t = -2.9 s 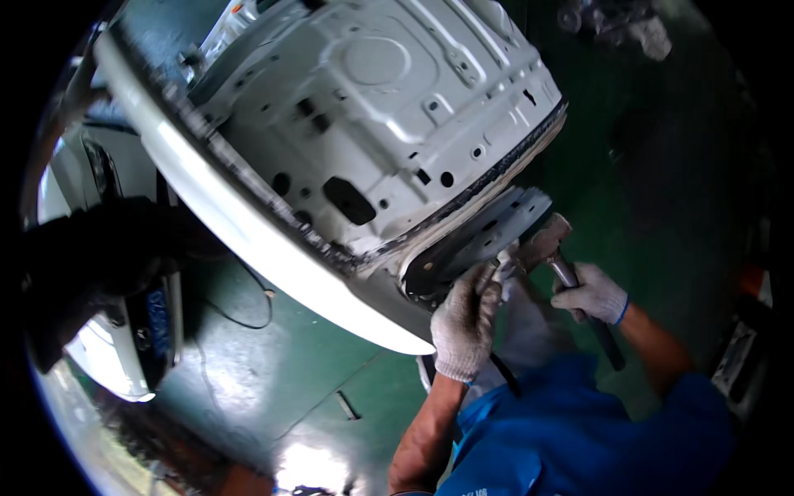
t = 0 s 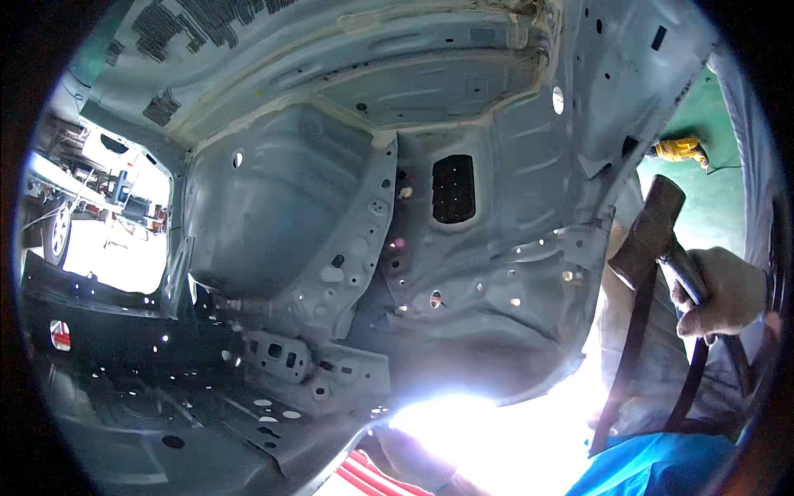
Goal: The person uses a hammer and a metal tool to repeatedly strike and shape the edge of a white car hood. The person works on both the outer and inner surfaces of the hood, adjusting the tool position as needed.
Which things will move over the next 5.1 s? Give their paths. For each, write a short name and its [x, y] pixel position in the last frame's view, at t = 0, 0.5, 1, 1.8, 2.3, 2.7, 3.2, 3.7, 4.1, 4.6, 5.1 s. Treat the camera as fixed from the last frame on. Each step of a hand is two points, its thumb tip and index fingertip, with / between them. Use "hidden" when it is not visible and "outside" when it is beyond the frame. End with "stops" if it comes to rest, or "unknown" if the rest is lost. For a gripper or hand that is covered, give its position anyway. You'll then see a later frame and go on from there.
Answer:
steel-handled club hammer: [676, 263] [712, 336] [739, 405] outside outside outside [302, 452] [344, 399] [356, 412] [329, 402] [332, 394]
dark metal chisel: hidden [446, 447] [440, 406] [426, 357] [419, 334] [392, 329] [348, 331] [347, 324] [349, 325] [364, 319] [362, 322]
left hand: [390, 425]/[383, 410] [452, 449]/[450, 432] [436, 410]/[434, 395] [414, 358]/[409, 348] [399, 340]/[398, 325] [373, 339]/[371, 325] [338, 344]/[335, 332] [337, 335]/[336, 326] [338, 338]/[337, 328] [349, 329]/[348, 319] [342, 331]/[340, 317]
right hand: [686, 336]/[690, 305] [694, 387]/[703, 361] [718, 422]/[734, 400] outside outside outside [335, 476]/[297, 466] [322, 421]/[319, 410] [338, 404]/[329, 396] [310, 421]/[309, 412] [305, 415]/[303, 405]

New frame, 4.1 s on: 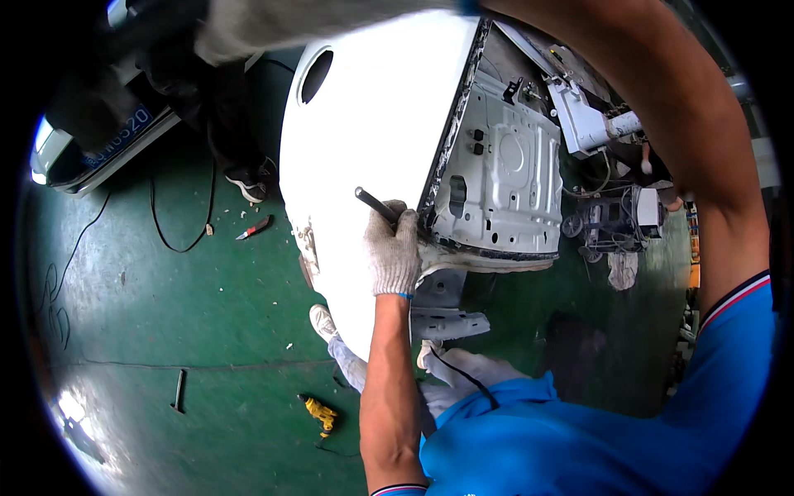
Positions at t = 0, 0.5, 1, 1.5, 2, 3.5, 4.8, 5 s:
steel-handled club hammer: [143, 31] [366, 108] [392, 154] [357, 146] [336, 148] [358, 156] [487, 176] [480, 170]
dark metal chisel: [387, 213] [384, 230] [387, 228] [386, 215] [385, 211] [382, 221] [376, 245] [380, 236]
left hand: [411, 213]/[404, 211] [404, 224]/[399, 221] [403, 215]/[395, 211] [406, 209]/[396, 205] [403, 206]/[395, 204] [394, 211]/[390, 211] [383, 230]/[377, 228] [389, 222]/[384, 219]
right hand: [299, 73]/[300, 61] [433, 97]/[416, 91] [452, 133]/[435, 125] [418, 122]/[404, 117] [391, 115]/[382, 120] [403, 118]/[396, 123] [531, 186]/[518, 170] [525, 178]/[512, 164]

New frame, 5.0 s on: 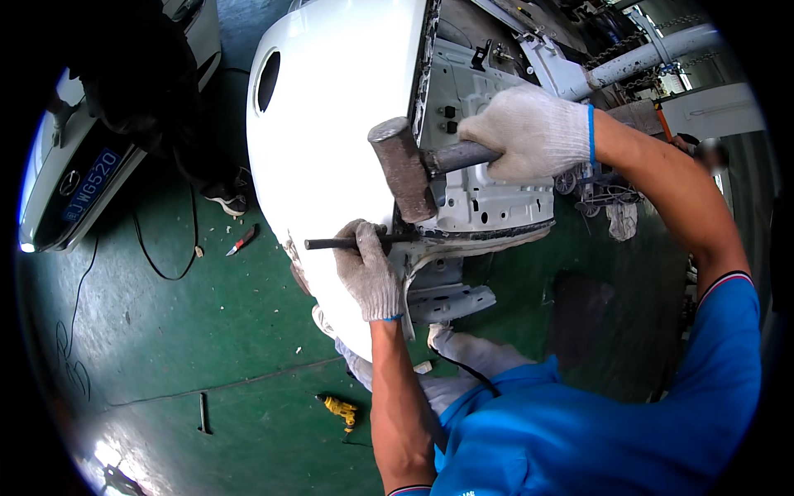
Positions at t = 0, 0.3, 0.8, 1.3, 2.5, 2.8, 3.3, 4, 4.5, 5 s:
steel-handled club hammer: [453, 157] [337, 145] [75, 124] [356, 87] [353, 107] [397, 83] [476, 50] [550, 323] [529, 321] [531, 331]
dark metal chisel: [359, 242] [361, 225] [359, 220] [355, 250] [371, 211] [374, 212] [370, 254] [376, 233] [326, 309] [376, 238]
left hand: [364, 226]/[360, 222] [373, 212]/[373, 211] [376, 209]/[375, 209] [356, 234]/[356, 232] [391, 204]/[385, 205] [390, 206]/[386, 205] [384, 234]/[377, 230] [358, 204]/[372, 210] [236, 310]/[291, 302] [355, 200]/[382, 212]
right hand: [506, 159]/[488, 144] [405, 126]/[390, 114] [216, 110]/[207, 108] [419, 80]/[410, 72] [427, 98]/[417, 87] [328, 60]/[321, 59] [519, 113]/[520, 90] [550, 345]/[555, 339] [529, 344]/[535, 336] [530, 353]/[537, 345]

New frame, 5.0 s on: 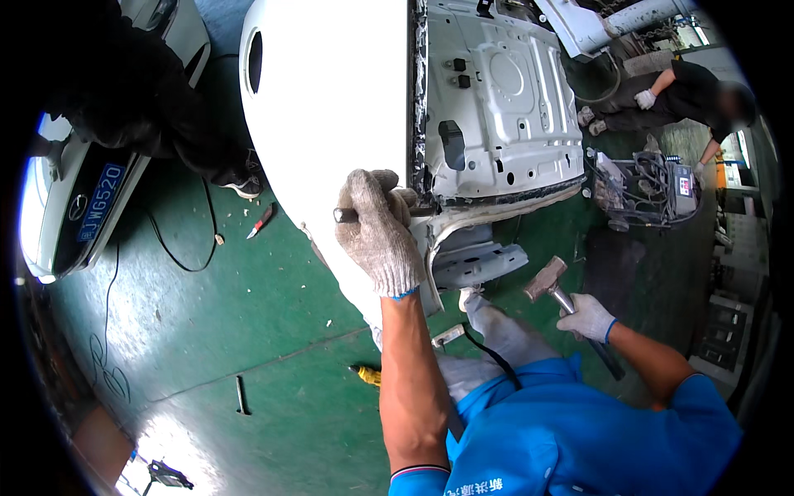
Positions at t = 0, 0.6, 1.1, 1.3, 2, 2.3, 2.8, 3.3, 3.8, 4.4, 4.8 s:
steel-handled club hammer: [563, 300] [549, 202] [603, 1] [456, 67] [568, 287] [565, 282] [545, 246] [427, 212] [308, 353] [267, 455] [305, 373]
dark metal chisel: [382, 213] [404, 177] [413, 175] [420, 197] [379, 273] [376, 270] [383, 279] [387, 287] [391, 277] [391, 267] [384, 256]
left hand: [352, 173]/[387, 182] [419, 140]/[425, 144] [427, 144]/[433, 144] [428, 167]/[429, 160] [339, 266]/[350, 256] [370, 262]/[364, 257] [379, 268]/[377, 267] [384, 271]/[383, 270] [392, 257]/[394, 255] [393, 250]/[391, 250] [380, 244]/[378, 241]
right hand: [563, 325]/[570, 316] [558, 242]/[560, 215] [454, 55]/[430, 29] [543, 77]/[523, 48] [575, 313]/[583, 301] [573, 310]/[580, 298] [559, 279]/[569, 261] [483, 229]/[471, 193] [329, 318]/[308, 313] [279, 423]/[274, 413] [298, 365]/[291, 355]

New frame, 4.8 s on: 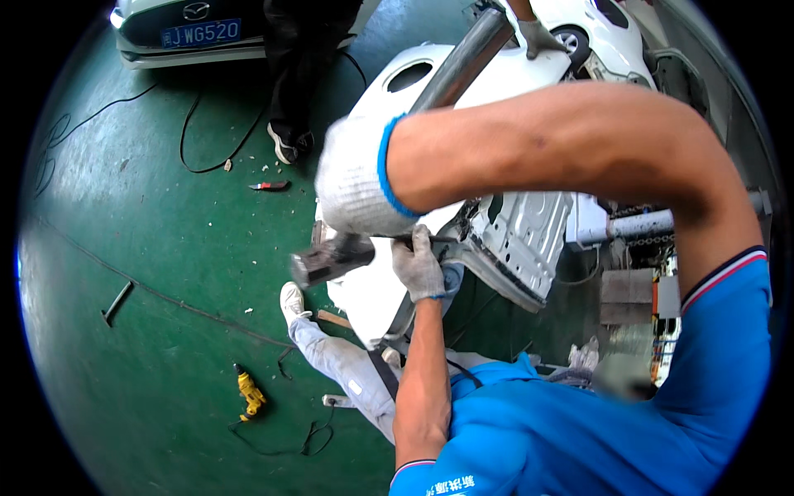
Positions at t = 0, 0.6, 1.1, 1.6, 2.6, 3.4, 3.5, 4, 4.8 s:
steel-handled club hammer: [360, 223] [369, 213] [358, 41] [328, 134] [485, 41] [453, 149] [465, 161] [512, 213] [535, 234]
dark metal chisel: [411, 239] [407, 242] [414, 239] [403, 243] [415, 234] [364, 271] [372, 269] [392, 251] [408, 242]
left hand: [418, 227]/[413, 228] [422, 234]/[414, 234] [429, 232]/[421, 232] [417, 234]/[408, 233] [432, 226]/[425, 229] [365, 258]/[365, 260] [370, 258]/[372, 260] [406, 242]/[398, 240] [418, 236]/[412, 233]
right hand: [377, 205]/[365, 201] [407, 196]/[395, 195] [279, 118]/[281, 112] [403, 132]/[385, 129] [318, 93]/[303, 75] [482, 171]/[485, 160] [485, 183]/[489, 171] [523, 234]/[525, 222] [538, 251]/[543, 244]

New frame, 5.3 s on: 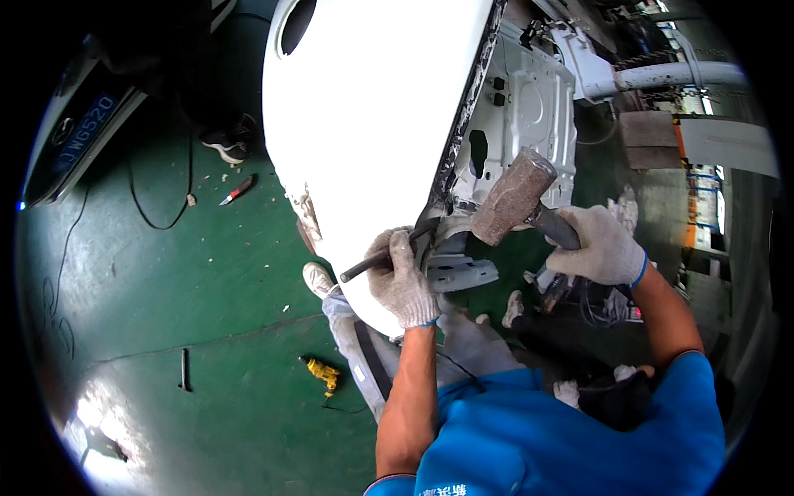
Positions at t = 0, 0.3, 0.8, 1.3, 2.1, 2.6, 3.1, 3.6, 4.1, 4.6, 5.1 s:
steel-handled club hammer: [548, 222] [534, 208] [329, 275] [93, 287] [383, 199] [342, 257] [300, 267] [240, 283] [538, 234] [545, 264] [538, 250]
dark metal chisel: [388, 250] [384, 252] [393, 234] [394, 233] [393, 250] [399, 238] [399, 230] [385, 251] [376, 307] [391, 288] [403, 250]
left hand: [402, 237]/[395, 233] [397, 234]/[395, 231] [410, 221]/[407, 218] [405, 221]/[403, 218] [401, 235]/[400, 231] [414, 225]/[408, 220] [415, 220]/[411, 218] [396, 240]/[394, 234] [378, 293]/[378, 282] [401, 269]/[390, 260] [414, 234]/[410, 228]
right hand: [558, 262]/[561, 239] [556, 248]/[556, 204] [394, 242]/[365, 226] [209, 363]/[190, 351] [463, 208]/[447, 172] [412, 224]/[385, 206] [187, 409]/[160, 399] [364, 277]/[318, 247] [534, 276]/[543, 259] [540, 295]/[548, 280] [535, 282]/[541, 257]

